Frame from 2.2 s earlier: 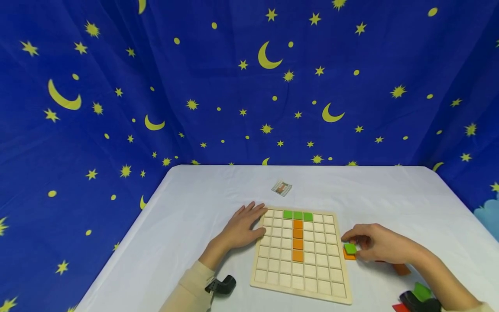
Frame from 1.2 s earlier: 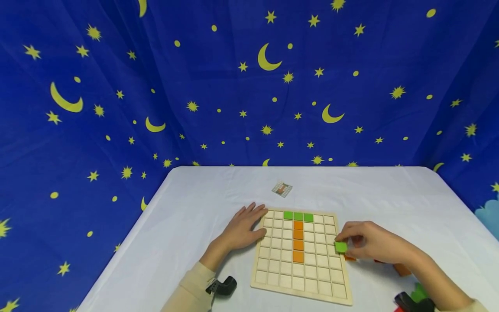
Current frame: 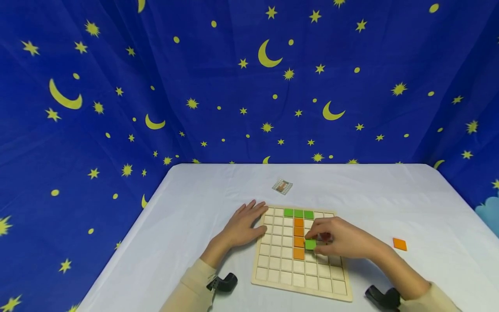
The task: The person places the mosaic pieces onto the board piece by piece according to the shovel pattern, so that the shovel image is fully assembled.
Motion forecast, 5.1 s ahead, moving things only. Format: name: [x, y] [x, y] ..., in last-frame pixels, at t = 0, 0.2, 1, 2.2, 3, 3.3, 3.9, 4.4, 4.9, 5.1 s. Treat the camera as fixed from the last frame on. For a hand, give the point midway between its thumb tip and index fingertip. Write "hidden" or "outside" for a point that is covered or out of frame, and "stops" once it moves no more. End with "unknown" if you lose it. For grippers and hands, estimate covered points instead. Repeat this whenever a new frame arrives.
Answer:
green square tile: [310, 244] [305, 245] [292, 244] [286, 253] [287, 262] [287, 263] [292, 258] [304, 254] [295, 257] [292, 260]
right hand: [307, 246] [302, 248] [290, 245] [283, 257] [284, 266] [284, 266] [288, 261] [299, 257] [291, 261] [288, 263]

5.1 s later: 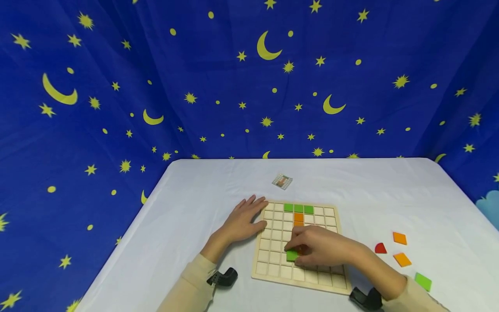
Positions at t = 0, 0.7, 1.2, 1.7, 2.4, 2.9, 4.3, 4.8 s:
orange square tile: [400, 237] [400, 237] [400, 237] [400, 237] [400, 237] hidden [400, 237] [383, 232]
right hand: [288, 258] [284, 263] [283, 261] [291, 251] [330, 236] [353, 234] [396, 239] [379, 233]

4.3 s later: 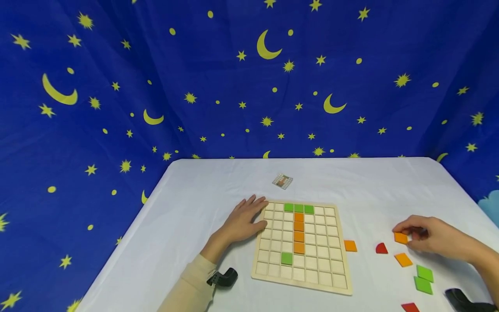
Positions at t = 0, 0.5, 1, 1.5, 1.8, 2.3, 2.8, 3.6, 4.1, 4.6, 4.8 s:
orange square tile: [401, 237] [384, 232] [367, 231] [352, 233] [338, 234] [322, 236] [308, 242] [296, 244] [288, 244] stops
right hand: [397, 239] [380, 233] [364, 232] [350, 235] [336, 237] [320, 236] [306, 242] [293, 244] [286, 245] stops

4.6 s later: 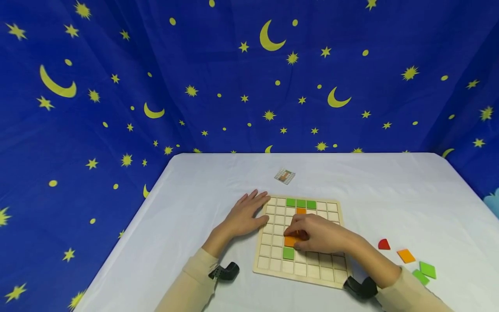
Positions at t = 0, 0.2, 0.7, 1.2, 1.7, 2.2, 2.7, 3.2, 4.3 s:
right hand: [287, 241] [285, 241] [285, 245] [285, 245] [285, 242] [296, 232] [313, 229] [332, 232] [349, 244]

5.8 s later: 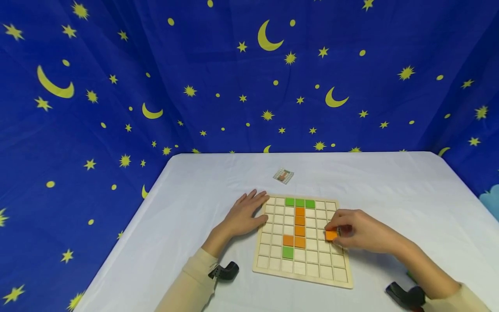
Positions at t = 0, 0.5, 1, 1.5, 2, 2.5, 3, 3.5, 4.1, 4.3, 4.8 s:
orange square tile: [331, 235] [318, 240] [312, 243] stops
right hand: [327, 237] [314, 242] [307, 246] [308, 245] [319, 241] [342, 239] [363, 238] [383, 243] [398, 253] [403, 255] [414, 262]

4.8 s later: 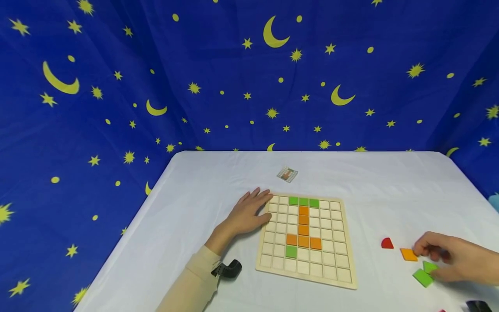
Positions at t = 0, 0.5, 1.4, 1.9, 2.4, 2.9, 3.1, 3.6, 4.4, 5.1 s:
orange square tile: [409, 254] [406, 253] [394, 246] [380, 247] [366, 245] [352, 243] [347, 243] [332, 237] [321, 244] [311, 247]
right hand: [420, 264] [399, 254] [387, 247] [375, 249] [359, 247] [344, 245] [340, 244] [327, 239] [315, 246] [305, 248]

